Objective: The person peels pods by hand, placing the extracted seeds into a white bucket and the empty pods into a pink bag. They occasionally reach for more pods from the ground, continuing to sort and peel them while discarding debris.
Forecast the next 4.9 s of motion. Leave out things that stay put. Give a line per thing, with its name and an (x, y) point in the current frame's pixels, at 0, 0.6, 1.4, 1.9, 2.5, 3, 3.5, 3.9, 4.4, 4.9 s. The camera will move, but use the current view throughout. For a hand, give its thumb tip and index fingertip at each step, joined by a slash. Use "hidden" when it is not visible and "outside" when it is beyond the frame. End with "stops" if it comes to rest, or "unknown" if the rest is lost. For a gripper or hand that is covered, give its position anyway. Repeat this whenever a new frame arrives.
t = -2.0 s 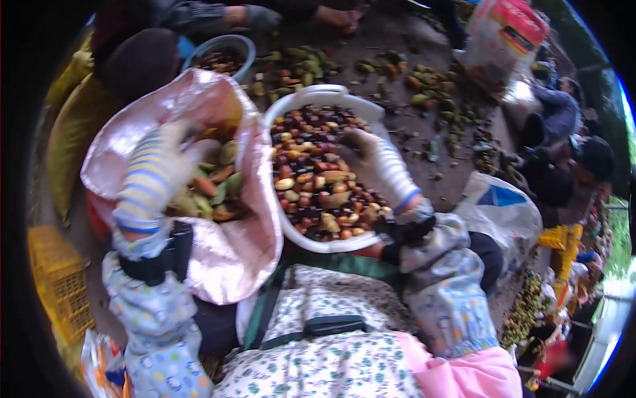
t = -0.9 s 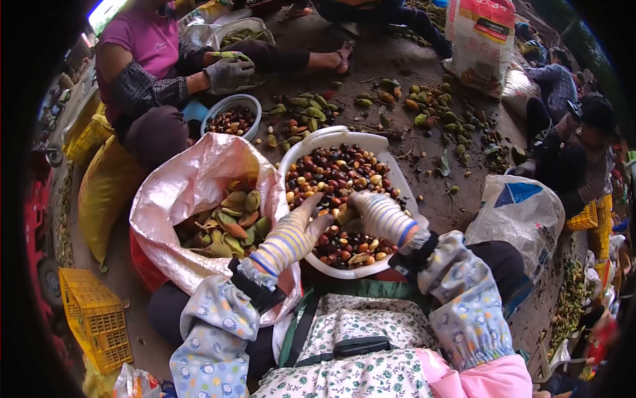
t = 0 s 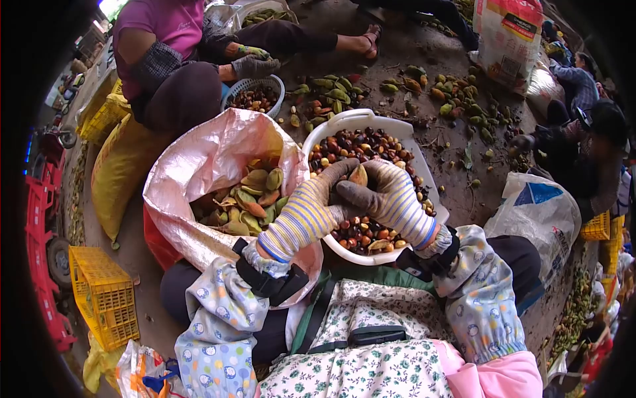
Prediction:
tan round pod: (357, 177) (350, 183) (334, 183) (337, 182) (335, 174) (334, 171) (270, 179) (229, 186) stops
yellow-orange pod: (371, 192) (371, 192) (371, 192) (371, 192) (371, 192) (371, 192) (371, 192) (363, 178) (347, 174) (341, 172)
left hand: (357, 211)/(354, 160) (354, 210)/(346, 177) (325, 165)/(336, 179) (338, 166)/(347, 173) (330, 161)/(338, 162) (328, 170)/(340, 166) (280, 161)/(270, 144) (341, 195)/(337, 162) (349, 198)/(349, 157) (341, 180)/(352, 160)
right hand: (344, 190)/(344, 178) (342, 192)/(340, 181) (338, 196)/(326, 176) (342, 196)/(334, 180) (357, 180)/(341, 176) (347, 188)/(334, 181) (378, 181)/(377, 168) (366, 181)/(365, 174) (344, 185)/(336, 171) (356, 173)/(343, 172)

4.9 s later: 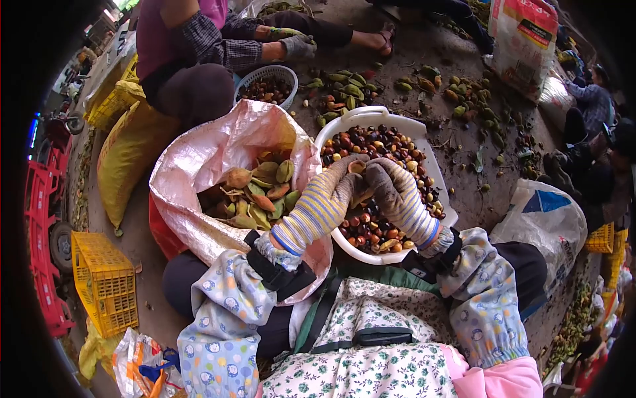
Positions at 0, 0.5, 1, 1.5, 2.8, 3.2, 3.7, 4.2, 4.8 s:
yellow-orange pod: (357, 169) (352, 180) (346, 180) (346, 170) (259, 186) stops
slender orange pod: (389, 245) (389, 245) (389, 245) (389, 245) (358, 174) (349, 164) (341, 156) (346, 177) (355, 192)
left hand: (356, 177)/(368, 158) (355, 187)/(353, 178) (349, 188)/(347, 168) (353, 179)/(345, 163) (351, 188)/(352, 166) (335, 164)/(349, 172) (340, 164)/(348, 165) (349, 180)/(354, 189) (347, 164)/(360, 187)
right hand: (373, 171)/(359, 170) (350, 210)/(351, 190) (370, 185)/(363, 177) (366, 191)/(351, 161) (369, 176)/(360, 163) (366, 155)/(355, 151) (354, 164)/(352, 162) (339, 204)/(335, 173) (363, 167)/(345, 171)

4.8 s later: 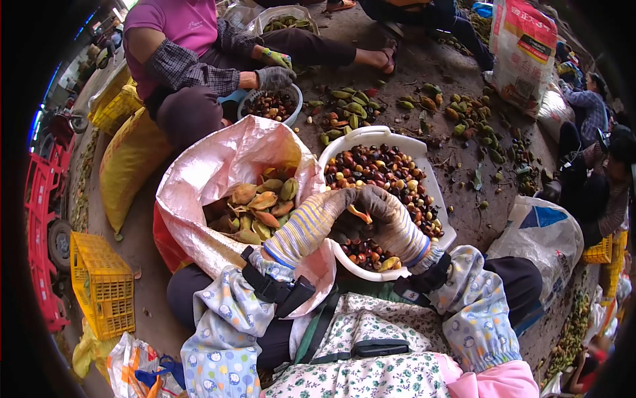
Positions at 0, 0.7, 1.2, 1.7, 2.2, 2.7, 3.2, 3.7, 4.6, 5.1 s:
orange-brown pod: (390, 264) (390, 264) (390, 264) (390, 264) (390, 264) (390, 264) (390, 264) (282, 176) (295, 156) (267, 139)
left hand: (352, 187)/(363, 208) (292, 183)/(292, 175) (363, 260)/(357, 239) (358, 246)/(360, 229) (366, 253)/(368, 235) (365, 257)/(367, 239) (379, 239)/(362, 202) (289, 152)/(293, 159) (275, 146)/(300, 152) (236, 136)/(273, 122)
right hand: (366, 190)/(349, 193) (380, 196)/(387, 191) (292, 203)/(274, 157) (418, 182)/(420, 177) (419, 202)/(418, 194) (419, 221)/(423, 214) (395, 234)/(395, 212) (395, 265)/(392, 261) (373, 229)/(370, 215) (334, 261)/(307, 227)

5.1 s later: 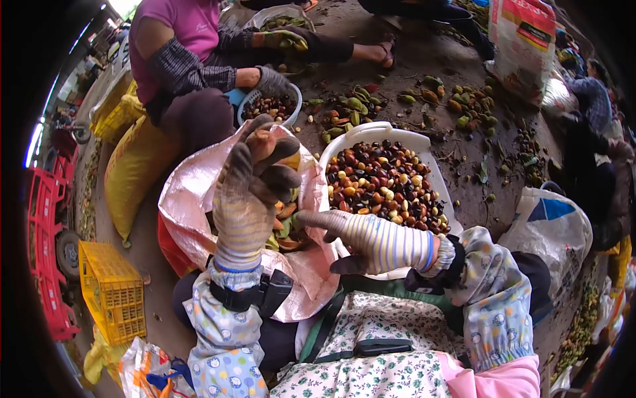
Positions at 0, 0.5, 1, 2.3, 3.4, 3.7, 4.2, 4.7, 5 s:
orange-brown pod: (261, 145) (344, 180) (348, 180) (350, 211) (359, 198) (354, 194) (347, 200) (340, 201) (345, 205)
left hand: (227, 147)/(263, 129) (334, 180)/(355, 176) (334, 184)/(348, 172) (342, 191)/(359, 197) (353, 209)/(366, 204) (352, 210)/(350, 196) (352, 216)/(349, 196) (350, 217)/(351, 201) (353, 218)/(356, 192)
right hand: (335, 265)/(306, 232) (356, 182)/(347, 168) (347, 204)/(354, 167) (360, 200)/(356, 189) (362, 203)/(343, 185) (354, 200)/(348, 178) (361, 202)/(348, 186) (354, 209)/(345, 190) (353, 211)/(347, 188)

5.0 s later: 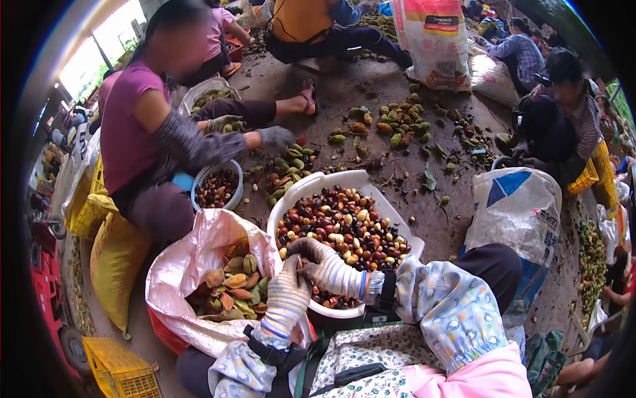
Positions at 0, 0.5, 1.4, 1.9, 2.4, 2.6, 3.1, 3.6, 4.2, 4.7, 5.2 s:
orange-brown pod: (299, 262) (207, 259) hidden hidden hidden hidden hidden hidden hidden hidden hidden
left hand: (302, 274)/(298, 251) (201, 267)/(200, 242) (259, 262)/(258, 245) (365, 295)/(372, 286) (374, 293)/(375, 284) (373, 271)/(376, 262) (299, 187)/(289, 169) (299, 196)/(290, 194) (298, 195)/(288, 190) (295, 199)/(289, 195) (292, 201)/(288, 196)
right hand: (299, 268)/(287, 251) (326, 241)/(317, 237) (409, 151)/(398, 152) (572, 130)/(568, 127) (576, 192)/(572, 187) (494, 198)/(488, 196) (404, 170)/(402, 170) (375, 160)/(372, 157) (290, 187)/(281, 183) (296, 154)/(296, 145) (377, 137)/(383, 123)

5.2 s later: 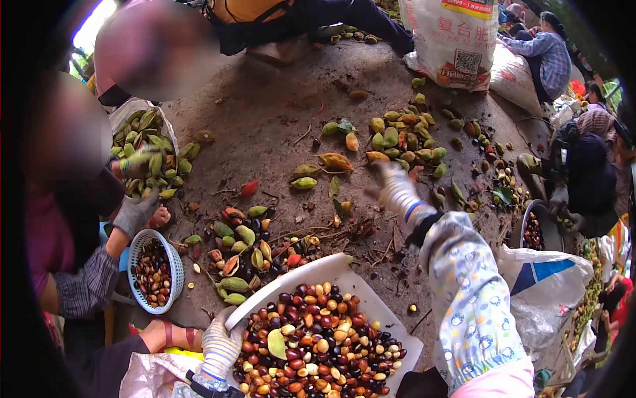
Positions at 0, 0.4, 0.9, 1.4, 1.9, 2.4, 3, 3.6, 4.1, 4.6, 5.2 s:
white plastic bucket of seeds: (320, 340) (319, 328) (319, 326) (316, 330) (310, 331) (309, 335) (306, 332) (314, 337) (309, 347) (312, 343) (316, 344)
large orange-yellow pod: (336, 161) (336, 161) (336, 161) (336, 161) (330, 162) (293, 281) (308, 365) stops
olive green pod: (306, 171) (306, 171) (306, 171) (306, 171) (306, 171) (306, 171) (294, 191) (311, 232) (332, 277) stops
bright green pod: (303, 183) (303, 183) (303, 183) (303, 183) (303, 183) (303, 183) (296, 199) hidden hidden hidden hidden
plump green pod: hidden hidden hidden hidden hidden (366, 188) (366, 188) (376, 216) (353, 229) (289, 331) (289, 331)
small green pod: hidden hidden hidden hidden hidden (349, 203) (349, 203) (349, 203) (349, 203) (347, 205) (299, 357)
right hand: (368, 190)/(378, 162) (376, 169)/(378, 129) (381, 166)/(377, 140) (372, 193)/(368, 179) (333, 189)/(321, 157) (302, 255)/(281, 232) (296, 198)/(289, 183) (392, 224)/(369, 197) (354, 246)/(348, 223) (352, 218)/(347, 198) (378, 277)/(369, 264)

